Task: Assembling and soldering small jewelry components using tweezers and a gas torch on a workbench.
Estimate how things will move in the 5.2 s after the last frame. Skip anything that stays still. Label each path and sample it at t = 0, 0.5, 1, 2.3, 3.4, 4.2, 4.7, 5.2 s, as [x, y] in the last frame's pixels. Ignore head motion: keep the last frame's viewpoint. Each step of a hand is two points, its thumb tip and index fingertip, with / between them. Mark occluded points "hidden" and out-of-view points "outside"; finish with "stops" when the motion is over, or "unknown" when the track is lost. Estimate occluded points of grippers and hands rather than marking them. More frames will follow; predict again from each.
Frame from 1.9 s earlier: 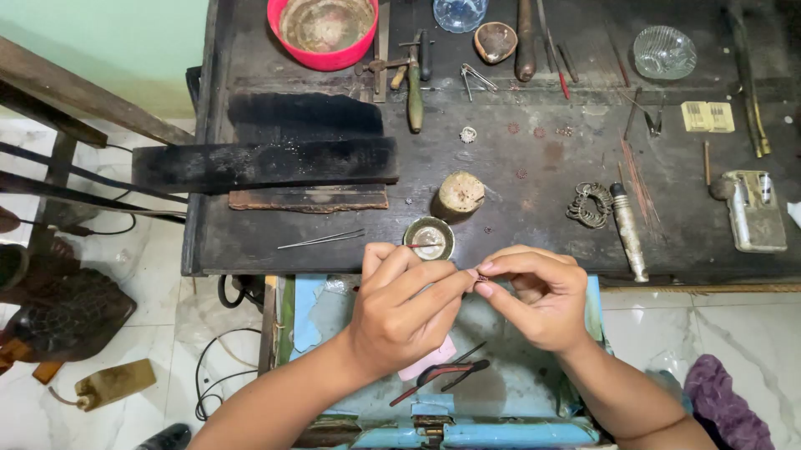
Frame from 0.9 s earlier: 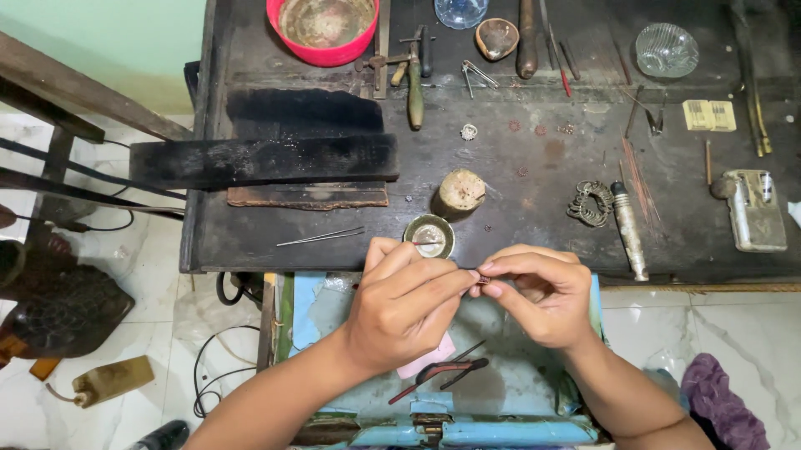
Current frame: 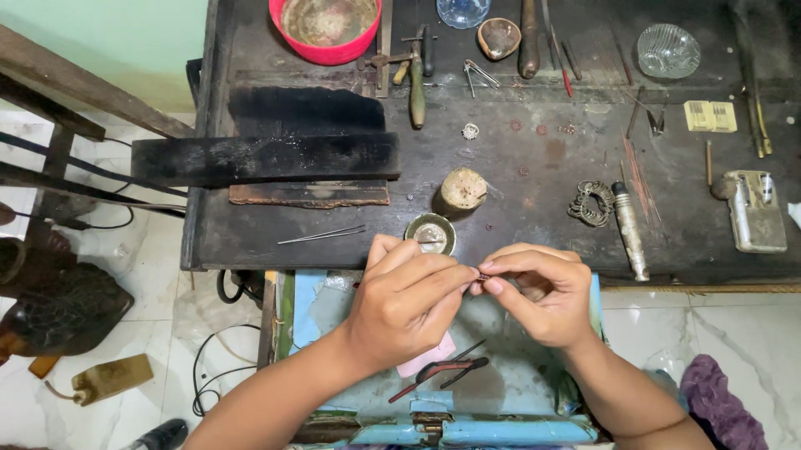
small pliers with worn red-black handles: [451, 368] [451, 368] hidden [486, 303] [497, 303] [498, 314] stops
thin copper wire: [478, 276] [476, 274] [482, 234] [485, 253] [451, 269] [443, 286] [441, 291] [440, 292]
tiny ring-shaped jewelry component: [483, 278] [484, 274] [537, 248] [540, 267] [520, 292] [516, 308] [516, 314] [515, 315]
left hand: [461, 272]/[473, 280] [465, 275]/[475, 277] [481, 376]/[479, 372] [491, 311]/[498, 279] [495, 313]/[502, 272] [489, 320]/[503, 279] [486, 323]/[503, 285] [490, 323]/[504, 286]
right hand: [486, 281]/[486, 275] [484, 278]/[483, 271] [540, 256]/[542, 249] [542, 273]/[542, 267] [526, 301]/[530, 293] [522, 316]/[528, 306] [519, 323]/[526, 312] [519, 322]/[526, 314]

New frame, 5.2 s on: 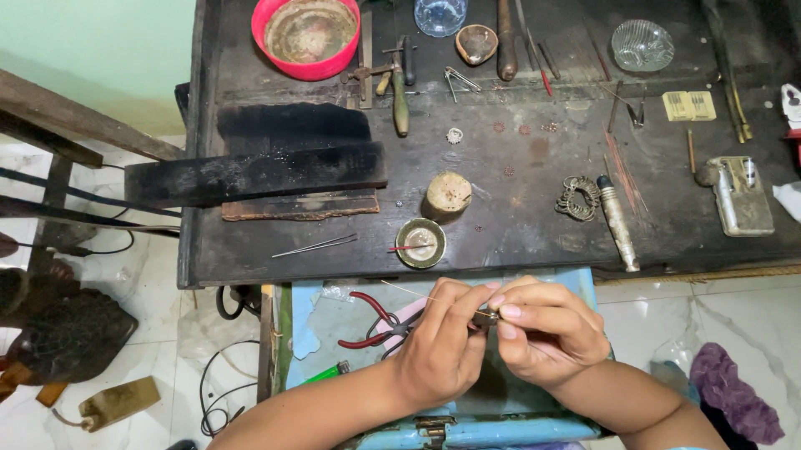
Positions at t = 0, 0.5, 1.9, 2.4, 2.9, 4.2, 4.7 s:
small pliers with worn red-black handles: [483, 318] [481, 308] [414, 274] [418, 274] [442, 313] [453, 352] [458, 320]
thin copper wire: [427, 296] [431, 282] [362, 243] [375, 242] [389, 291] [451, 290] [488, 255]
tiny ring-shaped jewelry component: [497, 314] [495, 301] [462, 237] stops
left hand: [478, 324]/[489, 286] [482, 318]/[489, 280] [441, 263]/[424, 271] [441, 259]/[427, 274] [468, 307]/[455, 302] [463, 339]/[446, 344] [470, 335]/[479, 324]
right hand: [505, 321]/[511, 313] [504, 308]/[507, 298] [470, 246]/[464, 235] [473, 252]/[467, 233] [466, 322]/[476, 299] [469, 365]/[476, 348] [485, 325]/[497, 314]

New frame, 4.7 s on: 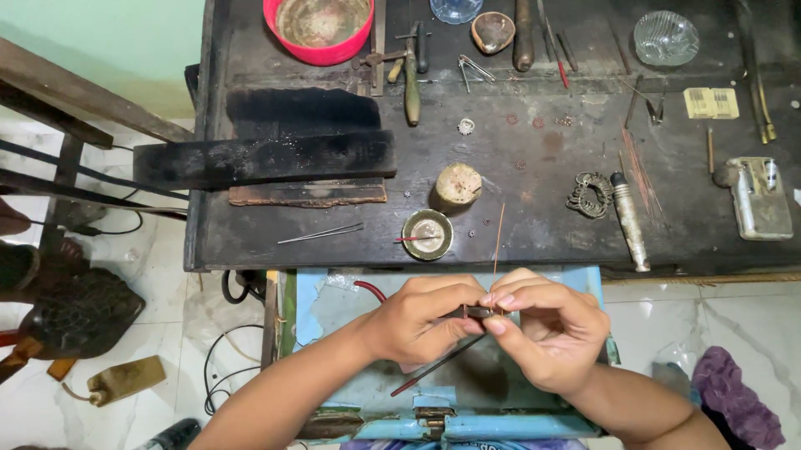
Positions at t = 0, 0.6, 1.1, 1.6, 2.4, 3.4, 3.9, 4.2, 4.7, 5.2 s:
small pliers with worn red-black handles: [466, 312] [456, 324] [454, 324] [456, 324] [449, 394] stops
black metal shears: [450, 297] [450, 297] [450, 297] [450, 297] [450, 297] [428, 318] [504, 312] [523, 311] [506, 312] [504, 311]
red-handled wire cutters: [372, 292] [372, 292] [372, 292] [372, 292] [381, 301] [350, 301] stops
thin copper wire: [498, 247] [488, 259] [488, 258] [482, 260] [494, 213] [485, 234] [492, 223] [498, 237] [488, 242] [486, 242]
left hand: [477, 328]/[486, 317] [473, 337]/[473, 323] [474, 335]/[465, 328] [473, 333]/[471, 326] [403, 347]/[399, 323] [399, 346]/[389, 337] [449, 358]/[449, 339] [465, 356]/[449, 354] stops
right hand: [492, 318]/[505, 307] [480, 330]/[491, 318] [482, 330]/[490, 317] [478, 328]/[488, 314] [518, 239]/[526, 227] [519, 250]/[532, 237] [547, 249]/[559, 244] [541, 257]/[553, 252] [534, 261]/[544, 255] [533, 261]/[541, 253]

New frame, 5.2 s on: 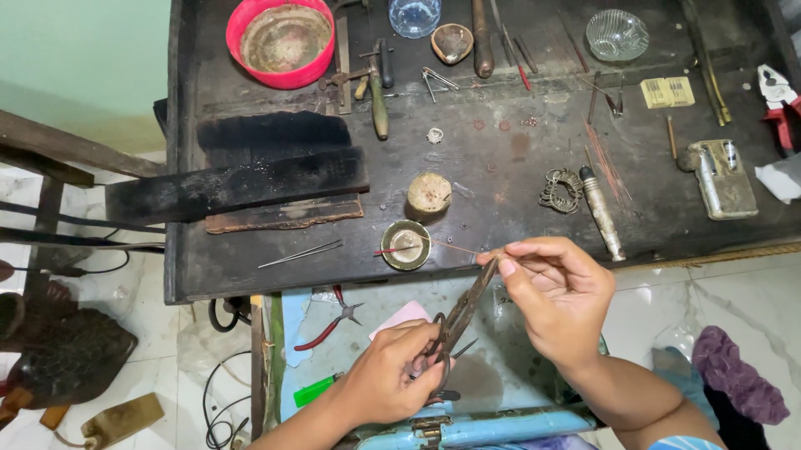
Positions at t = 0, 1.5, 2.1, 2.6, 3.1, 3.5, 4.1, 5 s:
black metal shears: [459, 316] [416, 318] [416, 318] hidden hidden hidden hidden hidden
thin copper wire: [457, 247] [478, 187] stops
left hand: [448, 360]/[429, 364] [394, 343]/[378, 332] [402, 337]/[385, 330] [447, 300]/[455, 297] [460, 299]/[462, 297] [457, 300]/[459, 300] [456, 298]/[458, 300] [449, 296]/[459, 295]
right hand: [504, 262]/[511, 254] [480, 266]/[499, 237] [481, 285]/[501, 261] [467, 296]/[482, 281] [470, 303]/[480, 279] [463, 307]/[473, 290] [465, 305]/[472, 292] [456, 304]/[470, 292]

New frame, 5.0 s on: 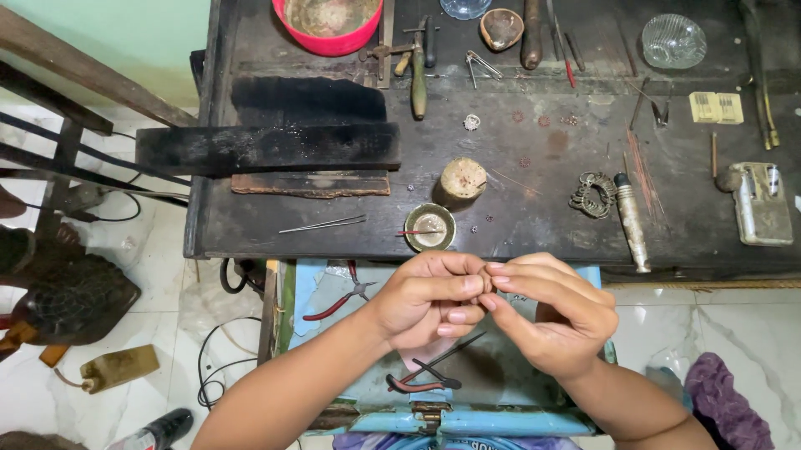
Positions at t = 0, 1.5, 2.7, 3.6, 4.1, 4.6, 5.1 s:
tiny ring-shaped jewelry component: [474, 229] [474, 229] [472, 229] [480, 271] [478, 273] [477, 277] [477, 282]
left hand: [476, 286]/[485, 287] [471, 289]/[485, 285] [441, 244]/[448, 244] [467, 282]/[459, 286] stops
right hand: [484, 295]/[500, 284] [480, 296]/[494, 283] [479, 236]/[474, 224] [479, 280]/[487, 268] [482, 279]/[488, 268] [481, 280]/[485, 275] [483, 282]/[488, 283]

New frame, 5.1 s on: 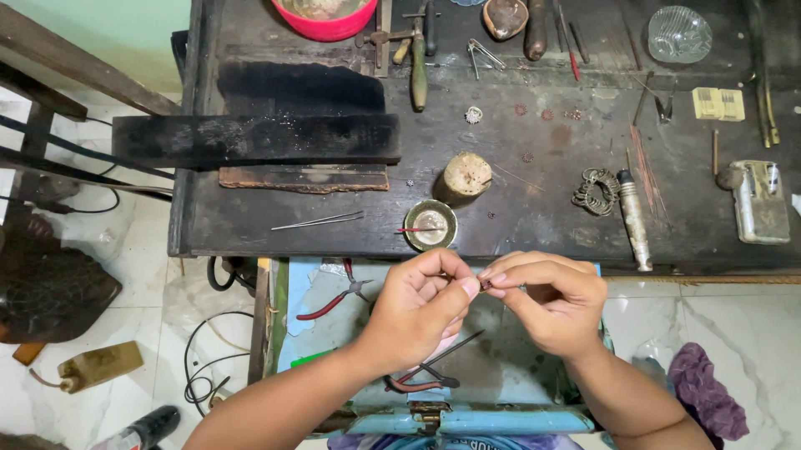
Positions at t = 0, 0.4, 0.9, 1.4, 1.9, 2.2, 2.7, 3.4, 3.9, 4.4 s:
tiny ring-shaped jewelry component: [486, 284] [487, 287] [488, 290] [495, 304] [493, 302] [489, 297] [486, 288] [499, 275] stops
left hand: [473, 284]/[466, 289] [475, 284]/[469, 294] [477, 288]/[469, 295] [484, 305]/[483, 305] [481, 302]/[480, 302] [477, 294]/[471, 302] [476, 291]/[470, 296] stops
right hand: [491, 284]/[496, 285] [494, 286]/[500, 290] [495, 286]/[501, 292] [508, 292]/[507, 305] [503, 290]/[504, 304] [498, 291]/[500, 296] [495, 289]/[499, 286] [501, 277]/[502, 267] stops

